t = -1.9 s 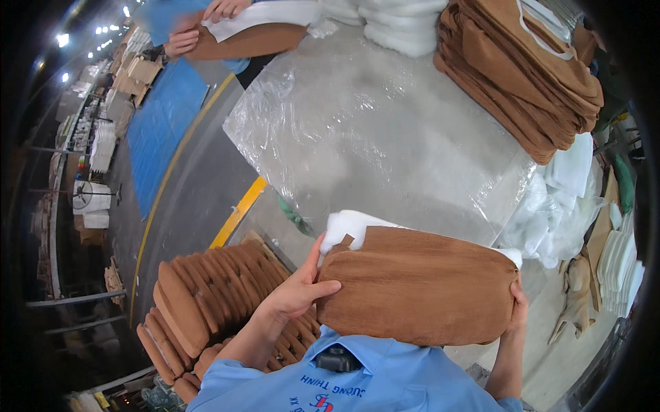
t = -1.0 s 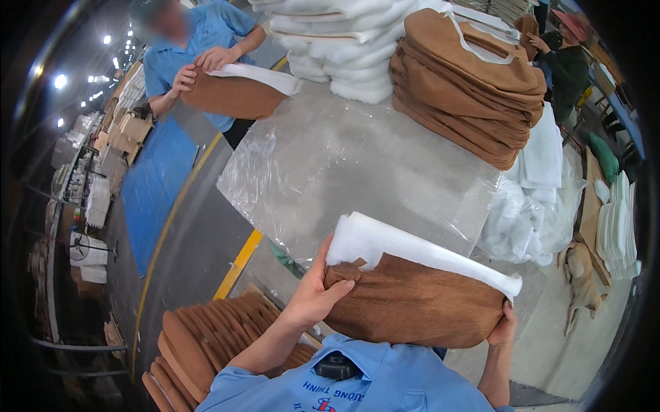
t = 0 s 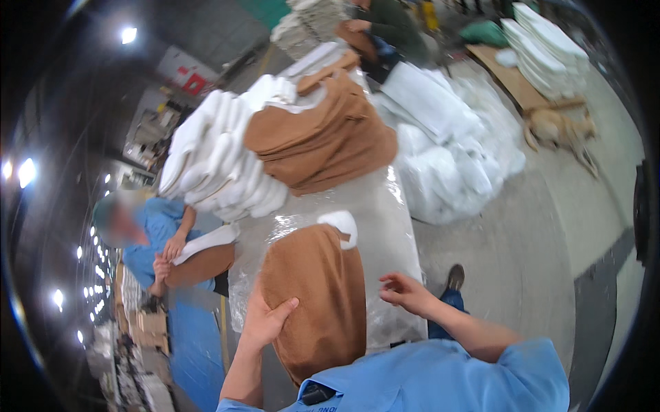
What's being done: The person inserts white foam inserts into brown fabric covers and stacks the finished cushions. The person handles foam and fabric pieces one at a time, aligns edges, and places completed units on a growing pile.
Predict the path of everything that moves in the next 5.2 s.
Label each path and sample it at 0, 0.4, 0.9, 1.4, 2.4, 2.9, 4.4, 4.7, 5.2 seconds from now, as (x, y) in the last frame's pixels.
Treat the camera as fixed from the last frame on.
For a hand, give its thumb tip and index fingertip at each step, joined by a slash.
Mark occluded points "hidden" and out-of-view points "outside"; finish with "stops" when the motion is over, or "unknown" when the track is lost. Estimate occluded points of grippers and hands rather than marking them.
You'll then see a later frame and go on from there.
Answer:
brown fabric cushion with white foam insert: (315, 299) (379, 307) (373, 308) (370, 306) (414, 291) (428, 294) (406, 308) (404, 301) (382, 276)
left hand: (296, 299)/(280, 267) (370, 310)/(367, 274) (418, 270)/(416, 271) (411, 280)/(407, 278) (453, 262)/(447, 264) (454, 263)/(446, 265) (437, 268)/(430, 273) (436, 267)/(429, 270) (413, 211)/(407, 221)
right hand: (383, 294)/(382, 282) (403, 294)/(403, 297) (405, 291)/(398, 291) (411, 286)/(403, 289) (441, 273)/(438, 273) (447, 275)/(440, 270) (454, 270)/(443, 275) (468, 268)/(458, 266) (419, 236)/(412, 242)

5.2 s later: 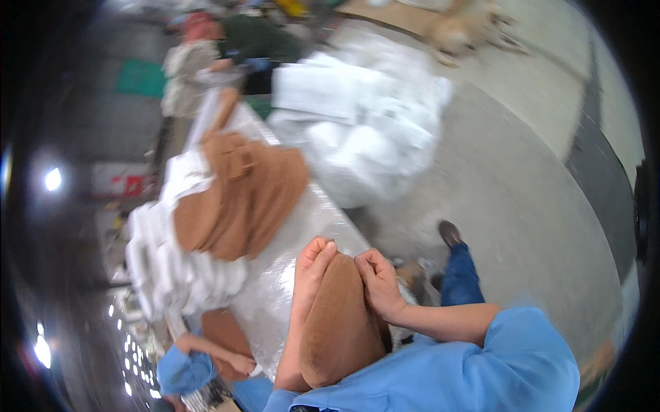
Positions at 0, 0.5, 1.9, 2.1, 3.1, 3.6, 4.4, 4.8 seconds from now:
brown fabric cushion with white foam insert: (338, 324) (281, 375) (305, 364) (335, 332) (362, 337) (373, 331) (396, 314) (421, 308)
left hand: (333, 245)/(332, 259) (244, 373)/(258, 368) (284, 388)/(280, 371) (334, 393)/(295, 378) (348, 343)/(352, 341) (373, 304)/(372, 294) (386, 271)/(388, 279) (399, 258)/(399, 268)
right hand: (358, 260)/(355, 268) (268, 348)/(264, 345) (298, 302)/(295, 294) (338, 214)/(336, 227) (384, 314)/(373, 283) (414, 287)/(409, 276) (414, 276)/(411, 275) (420, 298)/(417, 299)

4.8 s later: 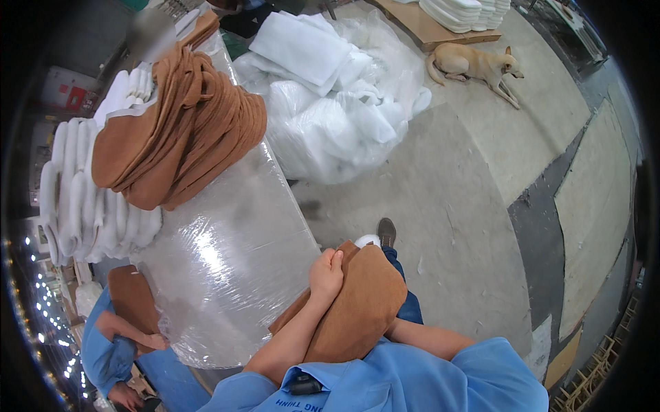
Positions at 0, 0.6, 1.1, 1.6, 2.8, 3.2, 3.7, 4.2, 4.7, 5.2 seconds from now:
brown fabric cushion with white foam insert: (351, 309) (349, 305) (354, 312) (364, 312) (374, 317) (365, 316) (346, 307) (325, 321) (332, 326) (345, 328)
left hand: (339, 252)/(335, 262) (348, 254)/(346, 254) (364, 255)/(362, 254) (369, 248)/(360, 256) (365, 253)/(361, 259) (359, 253)/(357, 257) (352, 254)/(359, 251) (271, 305)/(263, 290) (276, 346)/(291, 350) (278, 337)/(295, 347)
right hand: (350, 298)/(346, 298) (381, 243)/(376, 241) (374, 244)/(373, 248) (375, 244)/(378, 251) (370, 262)/(373, 265) (367, 262)/(364, 266) (396, 234)/(378, 235) (376, 245)/(375, 240) (376, 273)/(383, 263) (382, 249)/(389, 258)

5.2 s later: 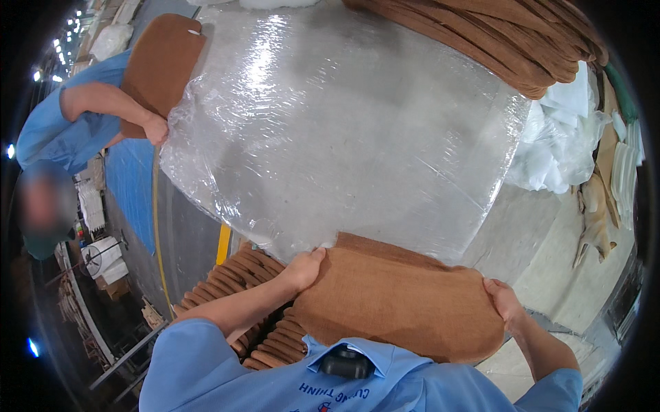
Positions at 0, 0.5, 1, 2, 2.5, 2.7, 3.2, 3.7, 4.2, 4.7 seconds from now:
brown fabric cushion with white foam insert: (400, 302) (399, 295) (403, 299) (459, 170) (388, 296) (385, 293) (382, 284) (383, 290) (382, 277) (400, 272)
left hand: (323, 246)/(321, 262) (310, 235)/(323, 248) (336, 276)/(334, 283) (407, 170)/(428, 154) (398, 252)/(402, 256) (387, 252)/(381, 242) (361, 249)/(352, 240) (353, 232)/(342, 237) (340, 240)/(329, 240) (392, 249)/(383, 243)
right hand: (486, 278)/(476, 283) (492, 269)/(473, 277) (479, 308)/(475, 302) (418, 260)/(405, 267) (522, 299)/(520, 264) (478, 291)/(475, 268) (437, 252)/(443, 242) (433, 224)/(427, 234) (430, 223)/(426, 225) (447, 290)/(454, 272)

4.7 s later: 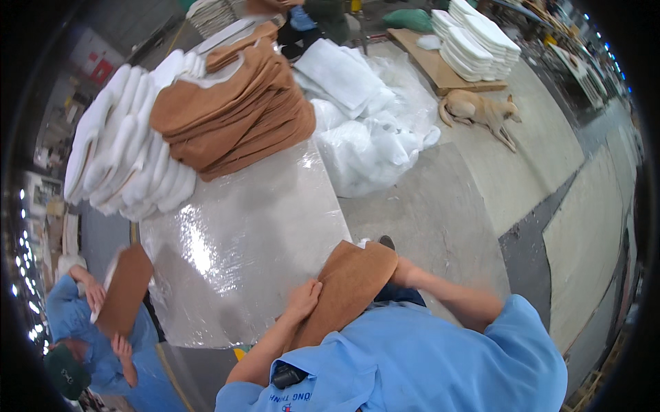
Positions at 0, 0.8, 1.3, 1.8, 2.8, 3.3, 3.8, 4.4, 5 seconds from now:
brown fabric cushion with white foam insert: (340, 291) (321, 263) (339, 261) (344, 263) (359, 254) (367, 252) (333, 238) (340, 236) (330, 215)
left hand: (319, 282)/(317, 287) (322, 264)/(324, 271) (315, 253)/(313, 263) (325, 234)/(320, 251) (334, 207)/(330, 216) (336, 205)/(333, 215) (304, 238)/(304, 242) (305, 235)/(308, 246) (296, 222)/(302, 234)
right hand: (382, 270)/(375, 258) (357, 240)/(351, 241) (351, 236)/(346, 238) (364, 226)/(350, 232) (359, 209)/(344, 218) (351, 212)/(346, 222) (340, 170)/(342, 180) (358, 211)/(353, 225) (336, 183)/(334, 195)

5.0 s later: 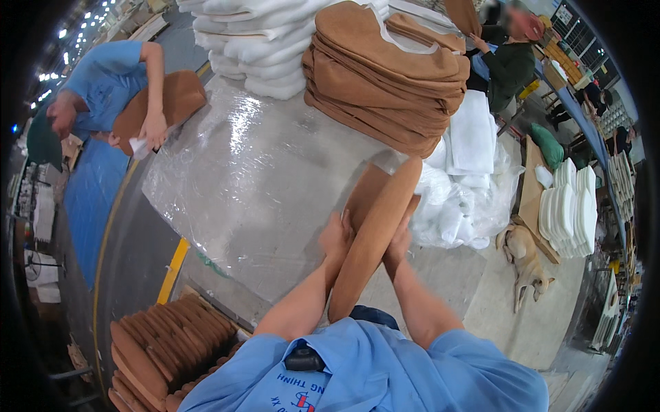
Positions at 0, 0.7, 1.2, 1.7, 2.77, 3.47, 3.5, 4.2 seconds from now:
brown fabric cushion with white foam insert: (375, 233) (385, 245) (379, 231) (325, 280) (330, 288) (331, 265) (331, 264) (351, 248)
left hand: (348, 213)/(341, 224) (350, 254)/(344, 255) (367, 292)/(347, 261) (265, 314)/(265, 301) (242, 294)/(255, 293) (294, 336)/(277, 304) (295, 337)/(278, 304) (316, 344)/(323, 287)
right hand: (403, 216)/(390, 220) (389, 246)/(379, 251) (432, 184)/(426, 185) (400, 239)/(397, 242) (375, 240)/(376, 241) (401, 188)/(380, 179) (398, 187)/(379, 178) (389, 152)/(380, 154)

